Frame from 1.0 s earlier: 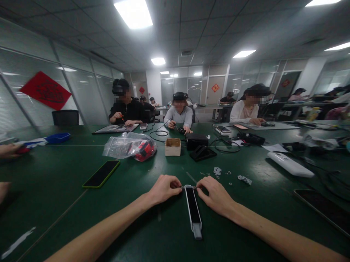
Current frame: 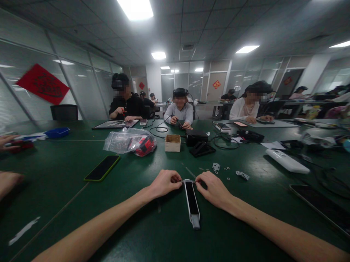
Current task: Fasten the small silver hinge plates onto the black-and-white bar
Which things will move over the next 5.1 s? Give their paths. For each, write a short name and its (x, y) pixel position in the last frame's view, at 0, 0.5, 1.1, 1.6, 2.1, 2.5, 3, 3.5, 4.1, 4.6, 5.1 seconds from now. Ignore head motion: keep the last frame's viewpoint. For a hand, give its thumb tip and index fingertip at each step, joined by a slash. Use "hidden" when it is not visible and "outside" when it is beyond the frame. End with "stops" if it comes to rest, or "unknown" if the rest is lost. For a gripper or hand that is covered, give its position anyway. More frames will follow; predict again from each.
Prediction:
right hand: (197, 183)/(196, 185) (197, 183)/(196, 185) (197, 183)/(196, 185) (197, 183)/(196, 185) (197, 183)/(196, 184) (197, 182)/(196, 184) (197, 183)/(196, 185) (196, 183)/(196, 184) (196, 183)/(195, 184) (196, 182)/(195, 184) (203, 168)/(202, 169)

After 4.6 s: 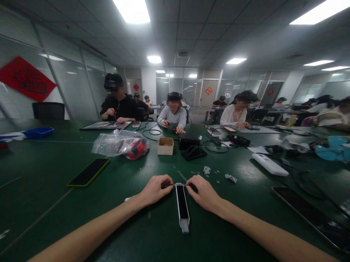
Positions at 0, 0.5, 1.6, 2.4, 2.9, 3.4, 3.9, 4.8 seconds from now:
small silver hinge plate: (207, 170) hidden (191, 170) (176, 180) (165, 185) (166, 187) (167, 188) (169, 190)
left hand: (172, 187)/(173, 187) (170, 187)/(173, 187) (171, 186)/(173, 186) (177, 177)/(174, 179) (166, 178)/(166, 178) (168, 182)/(168, 181) stops
right hand: (187, 186)/(186, 188) (194, 172)/(194, 172) (196, 169)/(194, 169) (179, 181)/(179, 181) (187, 184)/(185, 184) (187, 186)/(185, 188) (187, 185)/(185, 187) (196, 171)/(196, 172)

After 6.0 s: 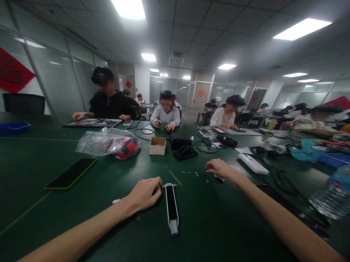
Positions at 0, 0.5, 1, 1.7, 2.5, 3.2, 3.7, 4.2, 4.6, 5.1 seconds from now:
small silver hinge plate: (220, 178) (220, 178) (220, 178) (220, 178) (220, 178) (220, 178) (220, 178) (219, 174) (180, 182) (181, 185)
right hand: (209, 171)/(206, 170) (196, 174)/(196, 176) (180, 183)/(179, 185) (178, 186)/(177, 184) unknown

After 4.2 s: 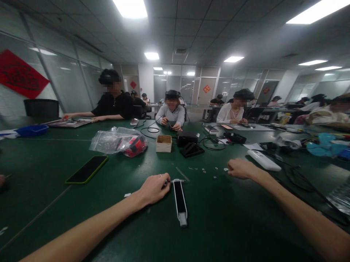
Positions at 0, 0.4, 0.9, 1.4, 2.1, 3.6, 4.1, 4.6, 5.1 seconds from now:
small silver hinge plate: (227, 170) (187, 178) (188, 180) (186, 182) (187, 183) stops
right hand: (230, 172)/(232, 173) (189, 183)/(192, 183) (184, 183)/(184, 181) (186, 182)/(185, 176) (219, 179)/(217, 177) (189, 178)/(187, 181) (187, 181)/(185, 182) stops

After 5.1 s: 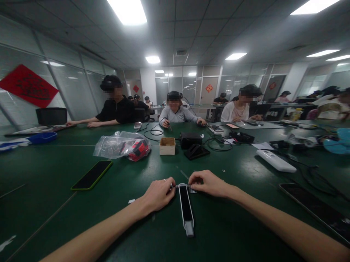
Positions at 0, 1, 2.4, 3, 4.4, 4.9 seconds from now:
right hand: (191, 187)/(189, 185) (225, 171)/(223, 171) (183, 189)/(182, 189) (193, 183)/(190, 181) (192, 188)/(189, 187) (192, 189)/(188, 187)

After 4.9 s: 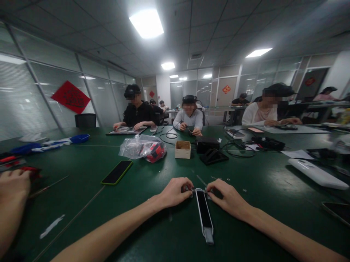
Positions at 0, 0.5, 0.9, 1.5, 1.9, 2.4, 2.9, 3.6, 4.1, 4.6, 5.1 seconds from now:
right hand: (211, 194)/(206, 192) (241, 182)/(238, 179) (250, 191)/(243, 189) (229, 188)/(227, 189) (212, 190)/(211, 189) (211, 191)/(209, 191) (210, 190)/(208, 192) (211, 193)/(210, 191) (210, 191)/(209, 192) (210, 190)/(209, 191) (211, 193)/(209, 191)

